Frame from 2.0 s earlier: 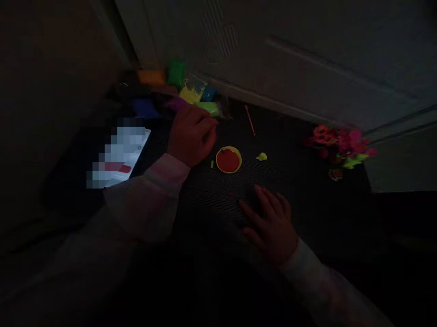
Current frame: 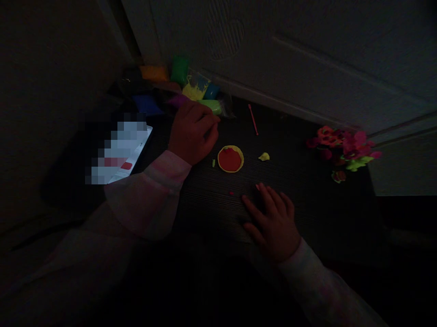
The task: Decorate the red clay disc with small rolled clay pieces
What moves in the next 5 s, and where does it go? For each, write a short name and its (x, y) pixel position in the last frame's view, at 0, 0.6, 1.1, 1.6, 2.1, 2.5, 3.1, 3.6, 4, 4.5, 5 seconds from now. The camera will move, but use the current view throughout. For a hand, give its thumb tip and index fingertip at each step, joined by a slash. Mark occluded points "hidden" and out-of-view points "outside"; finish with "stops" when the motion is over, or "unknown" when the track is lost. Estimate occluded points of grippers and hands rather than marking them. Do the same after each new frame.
left hand: (218, 126)/(220, 124) (217, 125)/(221, 125) (217, 124)/(220, 123) (217, 124)/(221, 124) (217, 124)/(220, 124) (217, 125)/(218, 123) (216, 124)/(219, 123) (216, 125)/(221, 123) (248, 155)/(251, 151) (212, 175)/(219, 171) (225, 192)/(230, 187)
right hand: (242, 226)/(241, 201) (242, 225)/(241, 199) (240, 226)/(239, 201) (240, 225)/(240, 200) (240, 228)/(239, 201) (241, 227)/(239, 202) (239, 229)/(237, 201) (252, 229)/(248, 202) (315, 199)/(274, 174) (283, 202)/(245, 187) (263, 202)/(258, 192)

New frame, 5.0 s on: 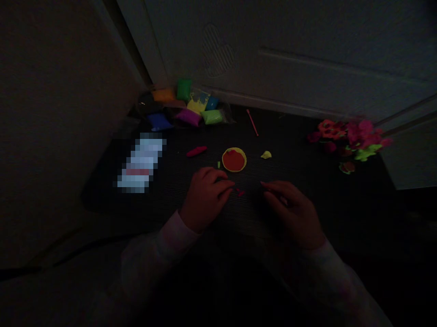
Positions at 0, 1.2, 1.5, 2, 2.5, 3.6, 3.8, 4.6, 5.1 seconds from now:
left hand: (230, 189)/(235, 185) (232, 185)/(235, 182) (235, 188)/(237, 185) (236, 193)/(239, 189) (235, 196)/(243, 191) (234, 191)/(238, 187) stops
right hand: (266, 196)/(262, 187) (247, 207)/(239, 192) (246, 208)/(240, 192) (252, 207)/(245, 192) (248, 208)/(242, 192) (248, 208)/(240, 190) (248, 208)/(240, 191) (249, 203)/(240, 192) (248, 203)/(244, 200)

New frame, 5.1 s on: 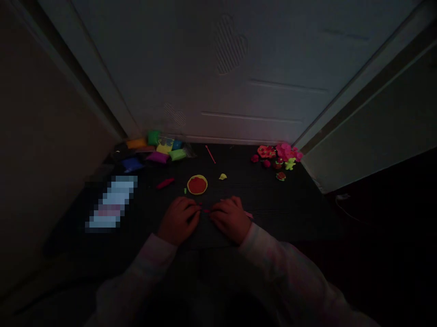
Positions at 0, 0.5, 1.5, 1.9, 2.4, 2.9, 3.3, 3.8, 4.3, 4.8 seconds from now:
tiny red clay piece: (206, 212) (208, 212) (207, 212) (207, 213) (206, 211) (207, 213) (204, 215) (200, 217) (196, 219) (197, 215)
left hand: (199, 212)/(203, 209) (202, 215)/(205, 212) (204, 213)/(206, 210) (201, 212)/(203, 210) (202, 213)/(205, 211) (203, 214)/(205, 211) (203, 213)/(205, 205) (204, 213)/(206, 209) (192, 219)/(196, 218) (186, 231)/(195, 219)
right hand: (212, 219)/(210, 218) (214, 216)/(214, 213) (209, 214)/(210, 202) (213, 215)/(214, 215) (216, 228)/(207, 214) (216, 230)/(208, 215) (229, 215)/(212, 205) (222, 214)/(205, 209) (217, 222)/(213, 214) (204, 231)/(199, 217)

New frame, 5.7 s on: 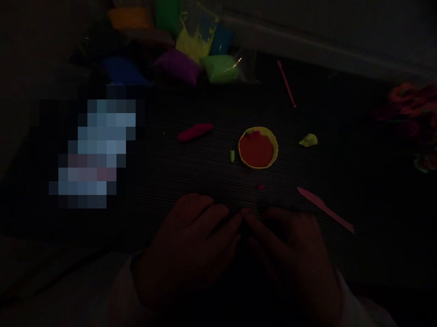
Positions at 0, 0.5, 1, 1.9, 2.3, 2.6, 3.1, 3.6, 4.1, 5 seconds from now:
tiny red clay piece: (242, 212) (246, 209) (244, 211) (248, 209) (251, 207) (250, 206) (247, 208) stops
left hand: (235, 234)/(242, 219) (236, 234)/(243, 216) (236, 235)/(243, 215) (237, 238)/(246, 215) (237, 238)/(247, 213) (237, 238)/(249, 213) (235, 236)/(246, 214) (235, 240)/(244, 215) (236, 240)/(243, 218) (235, 240)/(243, 213)
right hand: (253, 237)/(242, 212) (257, 238)/(248, 209) (255, 238)/(246, 210) (256, 237)/(249, 209) (257, 235)/(256, 206) (255, 236)/(253, 207) (254, 237)/(249, 209) (255, 237)/(249, 210) (255, 237)/(249, 210) (258, 236)/(254, 207)

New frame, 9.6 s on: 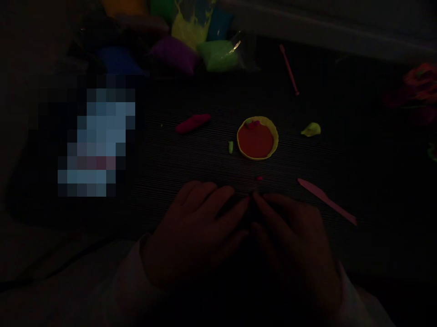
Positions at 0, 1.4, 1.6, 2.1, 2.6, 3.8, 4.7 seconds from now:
tiny red clay piece: (251, 195) (244, 200) (242, 202) (243, 201) (241, 202) (236, 209) (235, 207)
left hand: (240, 228)/(249, 202) (238, 231)/(242, 207) (238, 231)/(239, 211) (237, 231)/(240, 210) (235, 231)/(238, 210) (222, 231)/(223, 221) (220, 231)/(222, 220)
right hand: (257, 226)/(252, 198) (253, 227)/(246, 200) (252, 228)/(243, 203) (252, 227)/(244, 202) (251, 229)/(241, 203) (246, 235)/(234, 210) (244, 237)/(235, 210)

